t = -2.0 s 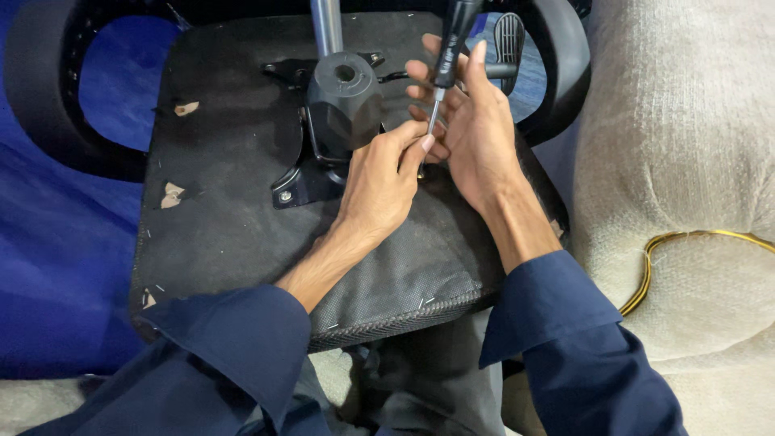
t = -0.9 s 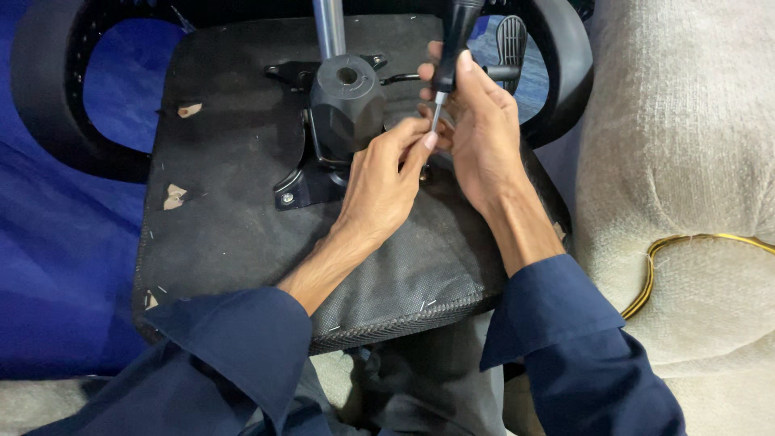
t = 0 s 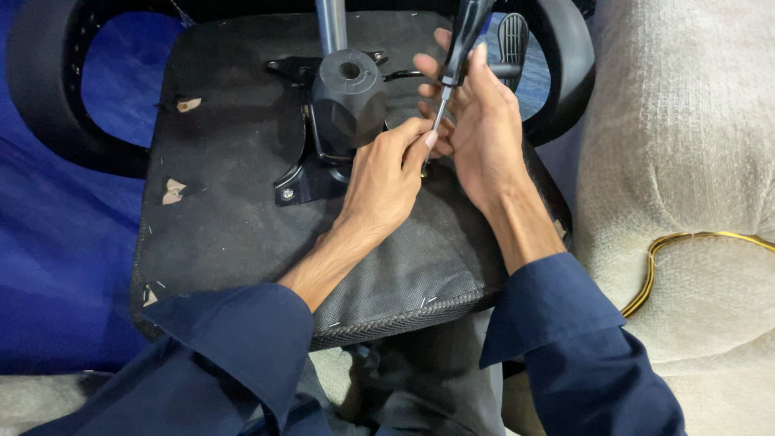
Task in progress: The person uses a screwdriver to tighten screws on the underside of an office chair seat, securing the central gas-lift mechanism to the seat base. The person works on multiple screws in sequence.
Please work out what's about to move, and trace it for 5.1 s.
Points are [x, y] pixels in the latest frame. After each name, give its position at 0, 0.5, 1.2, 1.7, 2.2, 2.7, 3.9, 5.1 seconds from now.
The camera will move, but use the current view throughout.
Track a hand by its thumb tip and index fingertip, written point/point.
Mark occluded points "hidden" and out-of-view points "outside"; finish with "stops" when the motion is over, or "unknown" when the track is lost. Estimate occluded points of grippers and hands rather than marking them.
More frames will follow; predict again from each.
right hand: [481, 49]/[442, 42] [482, 53]/[446, 48] [455, 59]/[442, 44] [455, 66]/[454, 43] [451, 65]/[451, 49] [459, 59]/[445, 67] [476, 54]/[437, 56] [447, 71]/[452, 38]

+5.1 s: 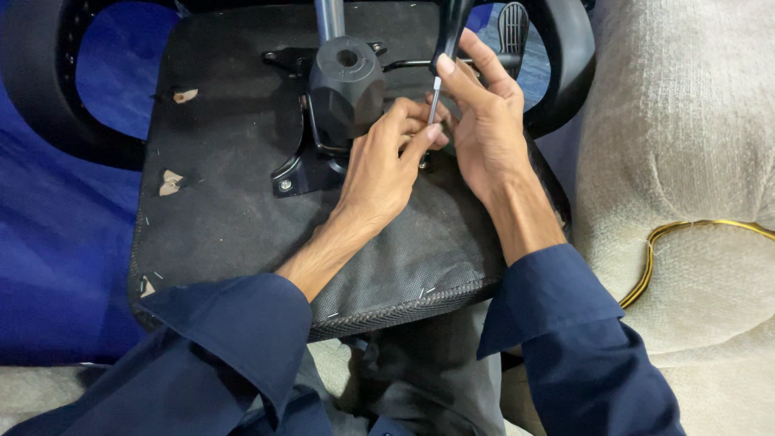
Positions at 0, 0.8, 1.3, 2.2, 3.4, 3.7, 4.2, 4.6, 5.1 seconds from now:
black-handled screwdriver: [444, 52] [451, 54] [449, 54] [448, 53] [450, 58] [449, 54] [452, 57] [455, 60] [461, 65]
left hand: [435, 126]/[435, 121] [436, 129]/[435, 122] [437, 127]/[434, 114] [435, 126]/[442, 121] [437, 130]/[434, 127] [430, 132]/[436, 125] [432, 132]/[436, 134] [432, 129]/[436, 129] [438, 136]/[440, 138]
right hand: [447, 62]/[451, 30] [469, 51]/[439, 34] [468, 48]/[441, 32] [479, 43]/[438, 40] [458, 49]/[452, 40] [475, 46]/[443, 42] [485, 42]/[437, 45] [483, 46]/[444, 42] [475, 52]/[446, 37]

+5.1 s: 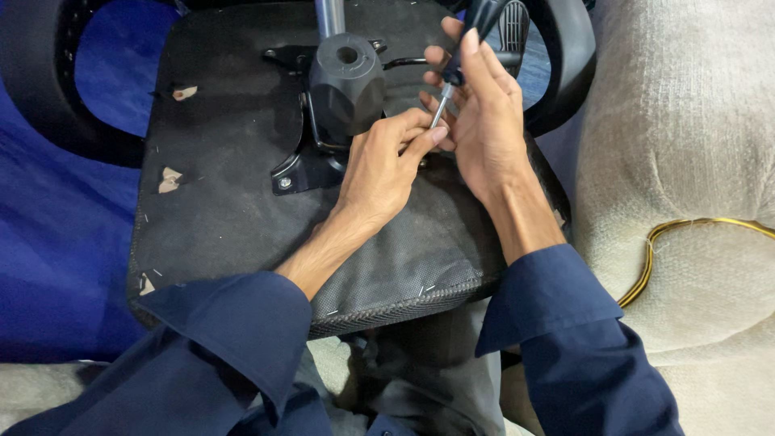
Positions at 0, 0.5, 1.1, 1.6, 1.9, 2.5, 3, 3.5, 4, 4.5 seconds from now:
black-handled screwdriver: [461, 61] [502, 57] [513, 59] [500, 64] [484, 86] [468, 97] [494, 94] [496, 102] [479, 102] [484, 103]
small metal screw: [421, 159] [421, 159] [421, 159] [375, 180] [362, 180] [342, 172] [342, 176] [342, 180] [353, 188] [365, 198]
left hand: [438, 133]/[441, 135] [451, 134]/[443, 128] [450, 131]/[456, 102] [372, 173]/[358, 151] [376, 188]/[372, 167] [356, 173]/[352, 151] [352, 176]/[352, 155] [352, 184]/[350, 156] [366, 179]/[364, 162] [381, 204]/[380, 179]
right hand: [476, 48]/[447, 32] [527, 37]/[478, 22] [533, 36]/[481, 43] [510, 40]/[472, 48] [472, 73]/[454, 72] [442, 87]/[434, 85] [477, 80]/[458, 84] [481, 76]/[457, 111] [461, 81]/[443, 123] [483, 80]/[449, 118]

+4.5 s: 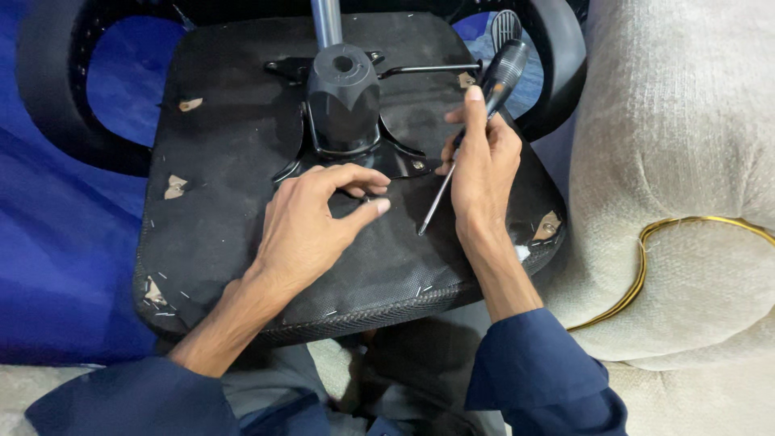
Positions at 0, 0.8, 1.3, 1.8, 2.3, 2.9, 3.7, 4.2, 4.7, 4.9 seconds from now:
black-handled screwdriver: [481, 109] [487, 108] [477, 106] [466, 103] [392, 138] [308, 178] [284, 150] [294, 156] [299, 168] [306, 144]
small metal screw: [369, 199] [312, 163] [279, 143] hidden hidden hidden hidden hidden hidden hidden
left hand: [385, 204]/[384, 181] [290, 142]/[280, 117] [288, 150]/[278, 118] [291, 140]/[281, 109] [278, 134]/[278, 111] [298, 159]/[296, 129] [304, 163]/[304, 133] [308, 163]/[306, 128] [308, 172]/[304, 139] [304, 166]/[299, 126]
right hand: [478, 88]/[449, 124] [501, 85]/[451, 120] [470, 87]/[446, 104] [451, 89]/[446, 88] [348, 144]/[360, 128] [283, 177]/[291, 130] [301, 165]/[288, 105] [305, 163]/[296, 111] [307, 171]/[296, 122] [304, 159]/[305, 94]

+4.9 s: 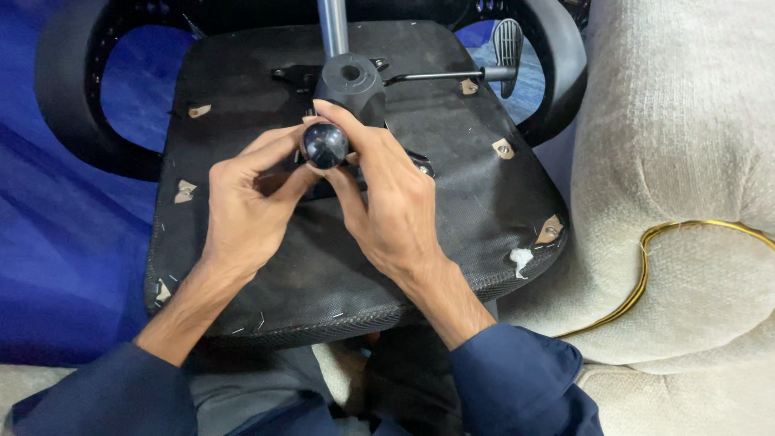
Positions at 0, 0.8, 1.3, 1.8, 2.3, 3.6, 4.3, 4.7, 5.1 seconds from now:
black-handled screwdriver: [322, 149] [315, 180] [316, 171] [305, 169] [302, 178] [283, 99] [283, 99] [279, 101] [287, 107]
left hand: [319, 170]/[315, 132] [318, 173]/[316, 143] [321, 173]/[313, 145] [323, 176]/[312, 142] [312, 187]/[328, 145] [305, 122]/[283, 120] [309, 136]/[299, 117] [306, 126]/[283, 116] [313, 136]/[280, 113]
right hand: [320, 163]/[324, 102] [312, 193]/[318, 146] [307, 187]/[315, 136] [305, 191]/[309, 131] [314, 185]/[304, 134] [267, 114]/[297, 63] [272, 123]/[296, 60] [266, 122]/[294, 71] [274, 119]/[298, 67]

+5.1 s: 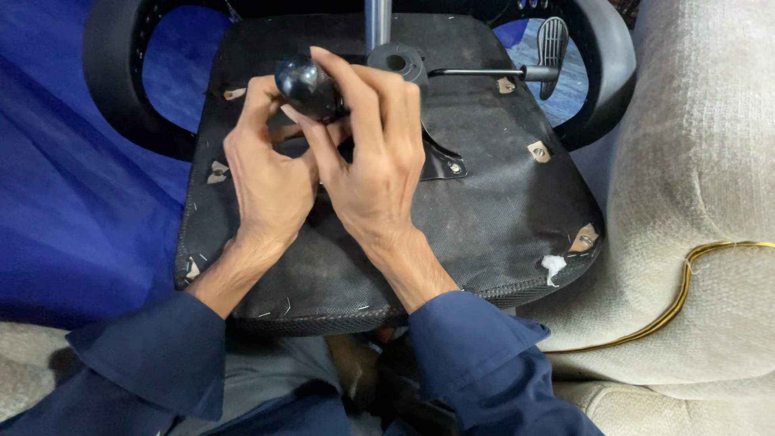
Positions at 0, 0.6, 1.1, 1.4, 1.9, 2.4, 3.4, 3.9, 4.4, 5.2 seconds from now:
black-handled screwdriver: [312, 94] [312, 88] [309, 88] [306, 68] [305, 81] [302, 89] [313, 92] [323, 84] [315, 86] [318, 64]
left hand: [336, 126]/[305, 101] [339, 116]/[320, 101] [345, 126]/[338, 111] [330, 121]/[319, 113] [332, 119]/[331, 114] [334, 122]/[318, 102] [340, 123]/[319, 102] [340, 121]/[321, 85] [342, 122]/[323, 93] [330, 113]/[334, 81]
right hand: [298, 106]/[327, 52] [301, 107]/[333, 60] [301, 106]/[330, 61] [312, 112]/[341, 59] [306, 112]/[328, 58] [300, 111]/[328, 69] [309, 109]/[337, 67] [317, 109]/[341, 54] [313, 115]/[342, 63] [320, 103]/[345, 54]

